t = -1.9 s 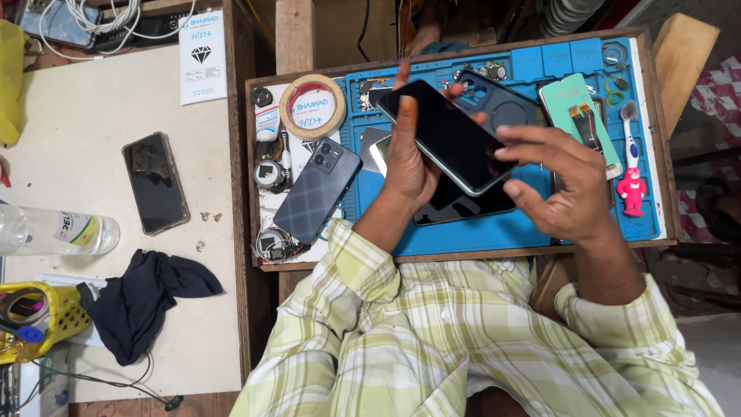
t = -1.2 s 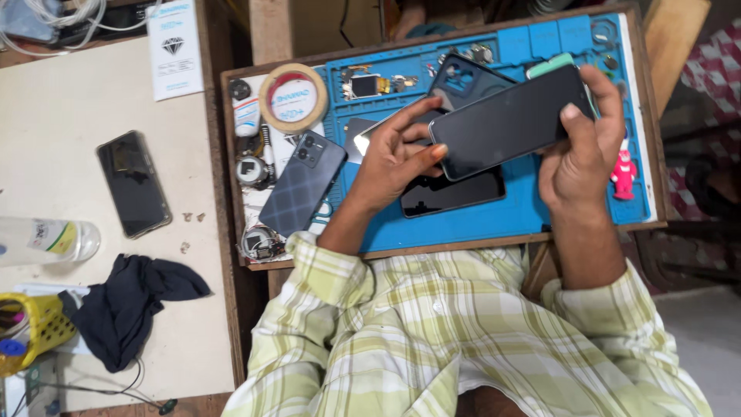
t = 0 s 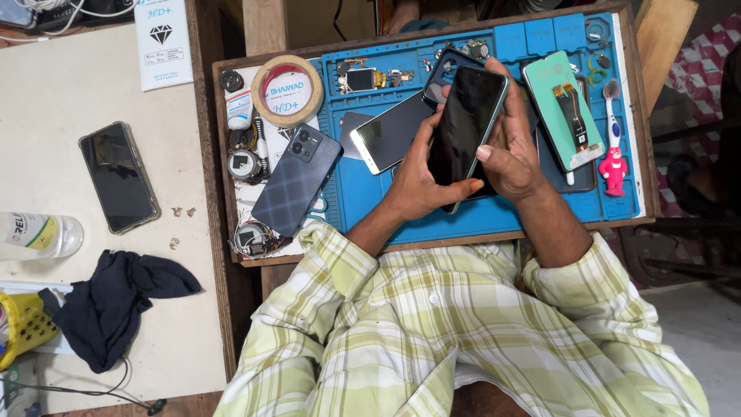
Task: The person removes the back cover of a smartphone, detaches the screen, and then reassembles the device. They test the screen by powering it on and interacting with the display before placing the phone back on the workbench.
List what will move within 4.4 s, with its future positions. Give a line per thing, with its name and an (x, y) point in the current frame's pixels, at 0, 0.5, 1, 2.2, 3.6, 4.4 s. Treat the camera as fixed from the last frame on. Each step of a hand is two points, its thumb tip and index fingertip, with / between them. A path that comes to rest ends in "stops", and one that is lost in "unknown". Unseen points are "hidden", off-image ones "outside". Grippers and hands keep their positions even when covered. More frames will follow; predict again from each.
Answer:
black touchscreen smartphone: (467, 132) (444, 100) (452, 102) (404, 106) (441, 155) (438, 155)
left hand: (477, 186)/(454, 110) (457, 175)/(401, 77) (452, 173)/(410, 75) (366, 117)/(424, 82) (410, 140)/(464, 144) (403, 143)/(454, 142)
right hand: (478, 152)/(493, 61) (481, 133)/(460, 82) (463, 144)/(466, 81) (447, 159)/(441, 114) (494, 103)/(492, 106) (490, 105)/(484, 97)

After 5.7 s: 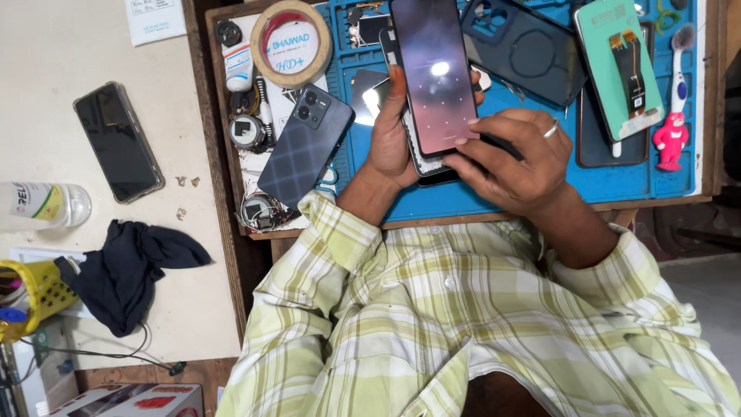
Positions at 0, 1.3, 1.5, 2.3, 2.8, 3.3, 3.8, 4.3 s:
black touchscreen smartphone: (431, 76) (442, 83) (443, 86) (427, 84) (430, 94) (427, 90) (405, 79) (410, 82)
left hand: (389, 67)/(459, 70) (407, 85)/(468, 75) (408, 87)/(470, 77) (383, 81)/(454, 71) (376, 80)/(458, 83) (376, 82)/(465, 86) (368, 94)/(437, 78) (373, 106)/(448, 81)
right hand: (444, 157)/(464, 142) (447, 163)/(451, 162) (445, 169)/(452, 167) (463, 150)/(471, 153) (484, 143)/(492, 116) (469, 158)/(485, 117) (428, 183)/(477, 104) (423, 173)/(471, 106)

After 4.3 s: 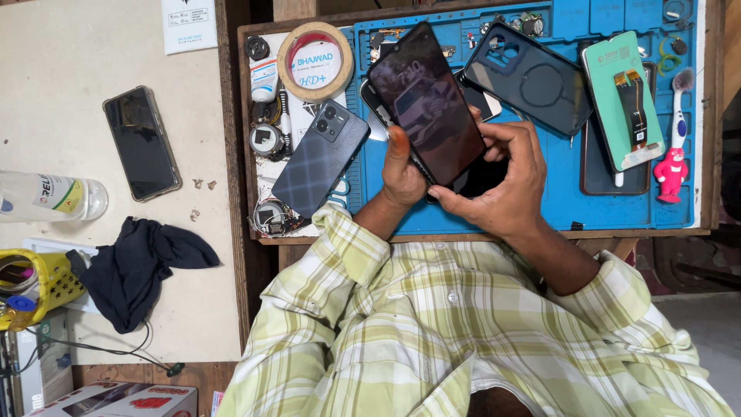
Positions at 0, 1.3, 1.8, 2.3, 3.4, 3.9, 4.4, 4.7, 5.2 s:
black touchscreen smartphone: (425, 104) (420, 109) (414, 106) (435, 118) stops
left hand: (389, 124)/(461, 105) (368, 126)/(450, 99) (365, 105)/(439, 78) (394, 88)/(461, 92) (393, 115)/(482, 116) (400, 120)/(481, 112) (386, 118)/(476, 115) (382, 114)/(474, 111) (383, 118)/(472, 109)
right hand: (432, 191)/(482, 130) (429, 191)/(480, 131) (451, 181)/(485, 120) (476, 177)/(499, 157) (476, 197)/(471, 195) (481, 199)/(473, 197) (503, 179)/(496, 186) (508, 182)/(499, 187) (505, 187)/(497, 189)

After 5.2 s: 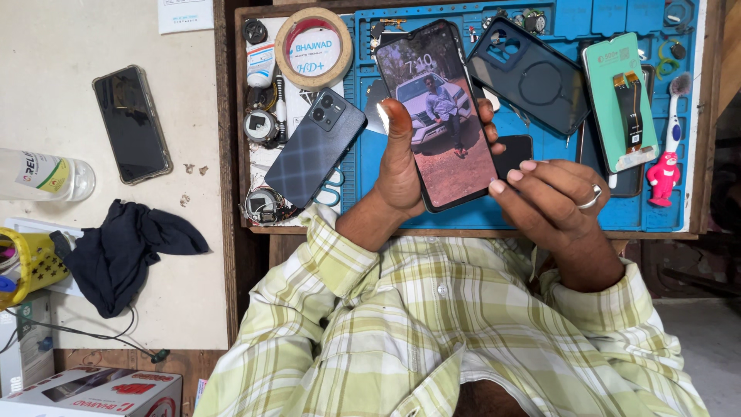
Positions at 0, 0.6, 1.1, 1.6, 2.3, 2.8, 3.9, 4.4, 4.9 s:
black touchscreen smartphone: (437, 115) (454, 113) (448, 112) (442, 112) (437, 112) (440, 113) (420, 110) stops
left hand: (381, 108)/(471, 103) (403, 145)/(489, 115) (418, 145)/(486, 97) (401, 132)/(478, 111) (388, 135)/(473, 105) (369, 118)/(471, 101) (458, 163)/(445, 53) (367, 123)/(451, 84) (376, 135)/(443, 45)
right hand: (500, 184)/(492, 186) (464, 203)/(472, 203) (467, 203)/(470, 201) (480, 191)/(485, 186) (476, 201)/(499, 167) (479, 222)/(497, 165) (491, 159)/(485, 154) stops

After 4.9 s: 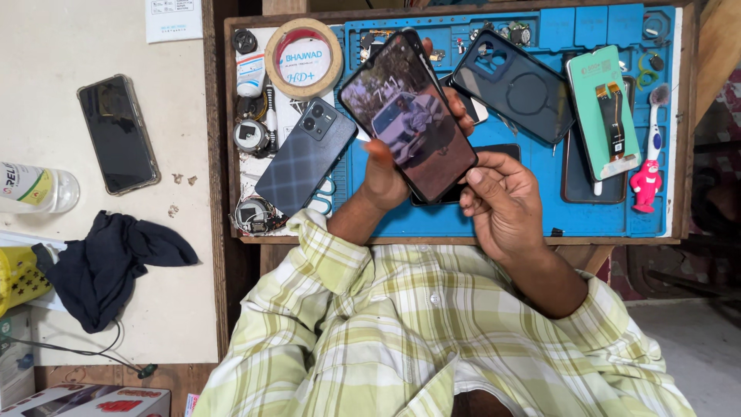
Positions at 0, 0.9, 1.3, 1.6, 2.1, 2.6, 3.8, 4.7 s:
black touchscreen smartphone: (409, 116) (416, 114) (418, 115) (415, 113) (418, 113) (410, 111) (415, 114) (430, 123)
left hand: (367, 146)/(432, 58) (360, 134)/(449, 103) (364, 135)/(454, 103) (359, 133)/(449, 104) (364, 132)/(453, 103) (351, 129)/(442, 100) (360, 125)/(443, 106) (376, 118)/(461, 115)
right hand: (478, 172)/(472, 161) (480, 166)/(474, 162) (479, 164)/(473, 160) (487, 159)/(474, 159) (479, 162)/(478, 154) (463, 174)/(475, 142) (480, 155)/(474, 148) (472, 162)/(508, 119)

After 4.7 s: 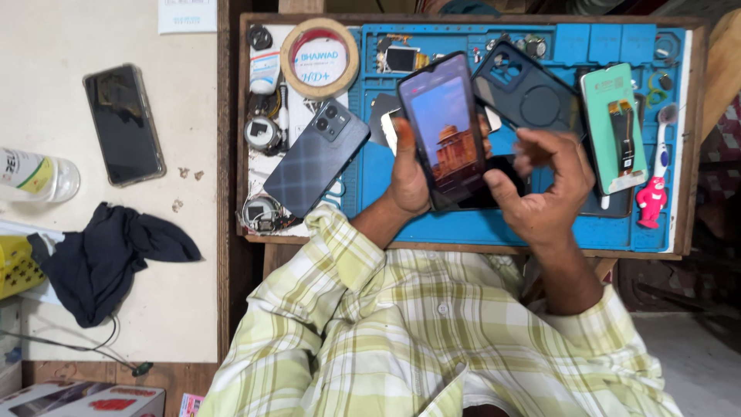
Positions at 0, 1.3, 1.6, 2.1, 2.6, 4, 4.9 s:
black touchscreen smartphone: (443, 130) (465, 139) (466, 139) (472, 148) (470, 154) (457, 137) (451, 134)
left hand: (391, 122)/(475, 123) (420, 126)/(486, 124) (420, 123)/(482, 127) (431, 122)/(491, 127) (433, 119)/(498, 140) (408, 103)/(481, 116) (400, 102)/(477, 111)
right hand: (485, 171)/(522, 131) (430, 219)/(446, 108) (435, 218)/(449, 107) (464, 123)/(477, 74) (456, 104)/(467, 89) (481, 176)/(494, 151) (456, 229)/(484, 169)

